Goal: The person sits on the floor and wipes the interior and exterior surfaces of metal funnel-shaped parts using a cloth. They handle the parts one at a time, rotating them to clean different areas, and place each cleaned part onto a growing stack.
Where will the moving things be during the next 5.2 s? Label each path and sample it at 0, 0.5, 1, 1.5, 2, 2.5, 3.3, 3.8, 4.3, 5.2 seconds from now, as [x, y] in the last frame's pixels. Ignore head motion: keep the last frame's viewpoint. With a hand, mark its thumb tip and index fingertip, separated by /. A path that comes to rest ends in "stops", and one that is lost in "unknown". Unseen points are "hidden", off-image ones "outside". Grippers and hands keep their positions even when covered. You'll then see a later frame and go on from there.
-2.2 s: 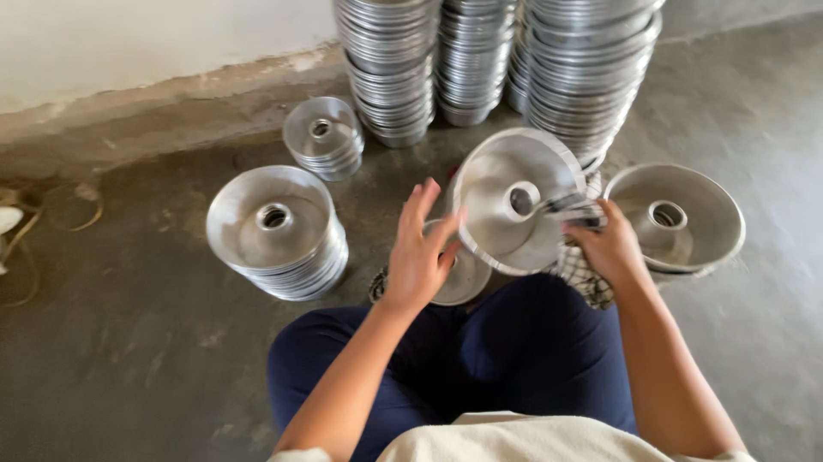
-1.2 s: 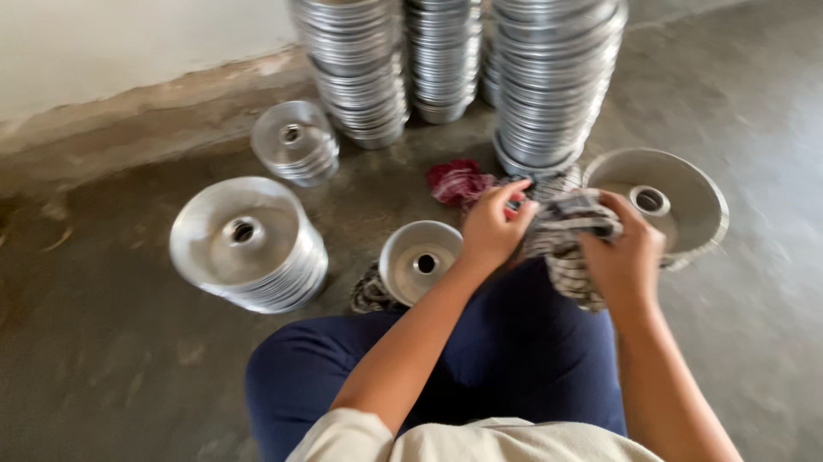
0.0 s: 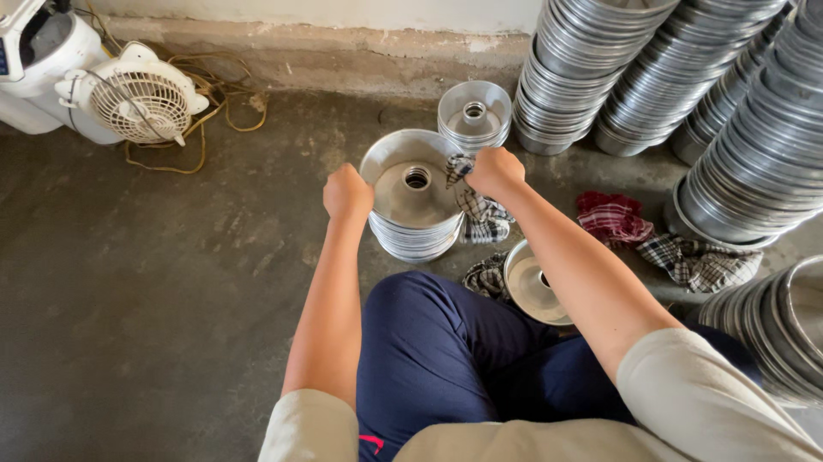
black-and-white checked cloth: [473, 195] [558, 187] [678, 249] [673, 258] [637, 209] [547, 211] [516, 262] [572, 232] [569, 241] hidden
aluminium tube cake pan: [414, 180] [491, 152] [588, 219] [588, 238] [564, 240] [557, 220] [558, 203] [554, 223] [560, 212] [630, 239]
left hand: [365, 182]/[354, 177] [445, 186]/[422, 137] [545, 271]/[541, 191] [540, 282]/[551, 209] [517, 234]/[499, 211] [540, 238]/[503, 192] [516, 231]/[481, 187] [517, 253]/[490, 191] [532, 247]/[496, 188] [594, 287]/[559, 198]
right hand: [469, 177]/[483, 167] [558, 169]/[567, 141] [703, 217]/[700, 212] [706, 235]/[701, 228] [634, 219]/[620, 199] [529, 234]/[527, 211] [529, 244]/[507, 235] [540, 267]/[536, 236] [525, 260]/[528, 233] [580, 203]/[564, 202]

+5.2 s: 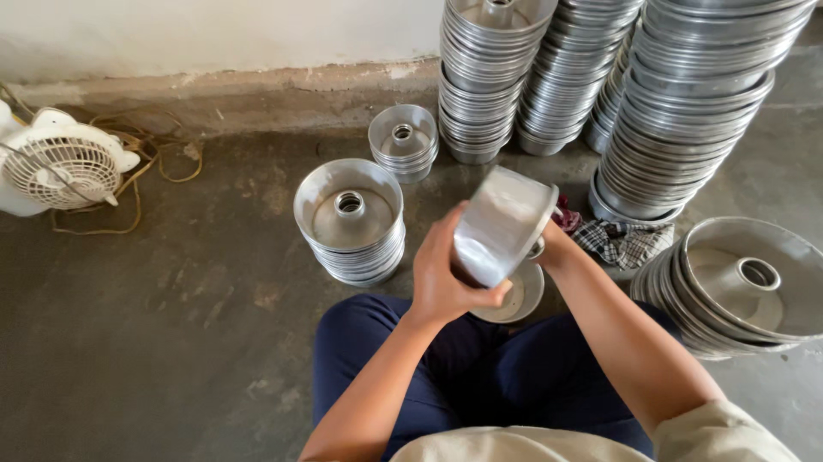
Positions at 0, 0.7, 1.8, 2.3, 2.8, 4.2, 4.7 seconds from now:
black-and-white checked cloth: hidden [462, 273] [460, 281] [548, 183] [530, 206] [478, 241] [525, 245]
aluminium tube cake pan: [504, 227] [460, 208] [467, 217] [470, 245] [475, 247] [457, 243] [446, 210]
left hand: [502, 277]/[458, 200] [423, 234]/[403, 190] [418, 213]/[412, 196] [440, 220]/[443, 231] [491, 241]/[481, 241] [456, 235]/[460, 238] [419, 205]/[431, 199]
right hand: [505, 201]/[492, 203] [442, 266]/[437, 254] [458, 298]/[448, 252] [514, 211]/[522, 185] [521, 188]/[505, 196] [491, 223]/[474, 204] [502, 234]/[498, 218]

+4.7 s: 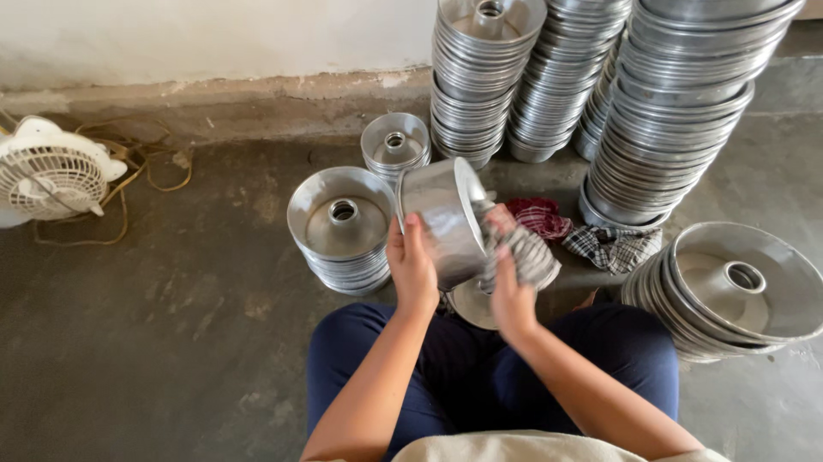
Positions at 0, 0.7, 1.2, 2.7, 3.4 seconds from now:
black-and-white checked cloth: [521, 257] [520, 252] [611, 257] [439, 218] [425, 216]
aluminium tube cake pan: [442, 223] [446, 220] [507, 239] hidden hidden
left hand: [415, 219]/[426, 212] [473, 242]/[453, 232] [544, 303]/[548, 271] [324, 220]/[308, 199] [305, 212]/[296, 211]
right hand: [498, 246]/[493, 231] [490, 234]/[496, 247] [570, 249]/[579, 243] [408, 214]/[419, 196] [403, 205]/[414, 206]

